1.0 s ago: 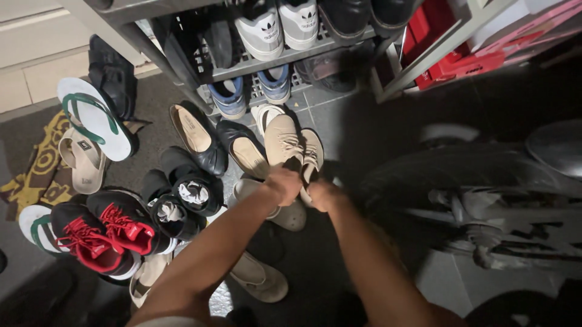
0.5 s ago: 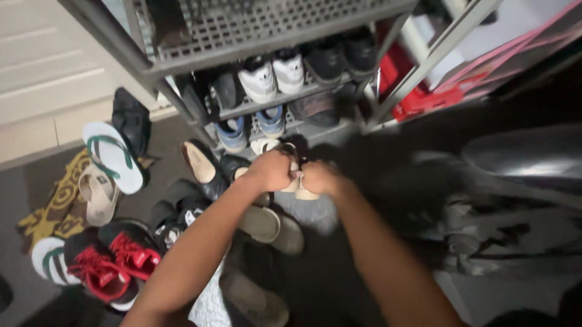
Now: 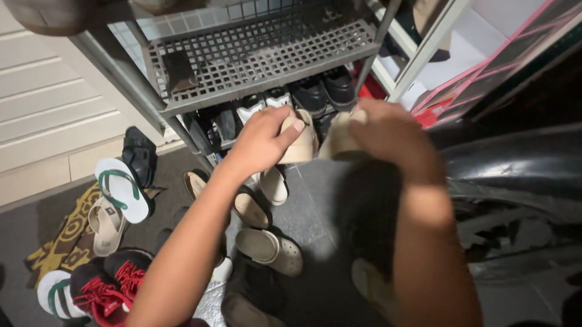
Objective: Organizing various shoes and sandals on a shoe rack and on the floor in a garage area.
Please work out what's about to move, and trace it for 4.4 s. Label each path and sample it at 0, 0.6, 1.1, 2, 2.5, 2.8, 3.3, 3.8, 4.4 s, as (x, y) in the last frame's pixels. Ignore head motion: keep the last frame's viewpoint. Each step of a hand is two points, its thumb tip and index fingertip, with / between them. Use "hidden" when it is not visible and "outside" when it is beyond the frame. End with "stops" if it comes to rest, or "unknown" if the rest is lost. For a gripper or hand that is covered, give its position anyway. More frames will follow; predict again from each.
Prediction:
beige slip-on shoe: (344, 136) (356, 43) (349, 34) (339, 24) (339, 17) stops
beige slip-on shoe: (297, 139) (319, 102) (308, 116) (285, 117) (288, 145) (291, 145) (314, 86) (314, 40) (310, 23)
left hand: (301, 128)/(290, 128) (339, 141)/(333, 130) (331, 159)/(323, 146) (303, 150)/(303, 139) (295, 133)/(288, 131) (289, 123)/(278, 120) (306, 126)/(296, 92) (281, 148)/(271, 140) (239, 163)/(229, 159)
right hand: (346, 126)/(359, 123) (356, 97)/(364, 75) (351, 61)/(357, 42) (339, 62)/(347, 34) (300, 112)/(297, 117) (290, 143)/(281, 115) (333, 123)/(334, 90) (325, 70)/(326, 46) (310, 74)/(310, 61)

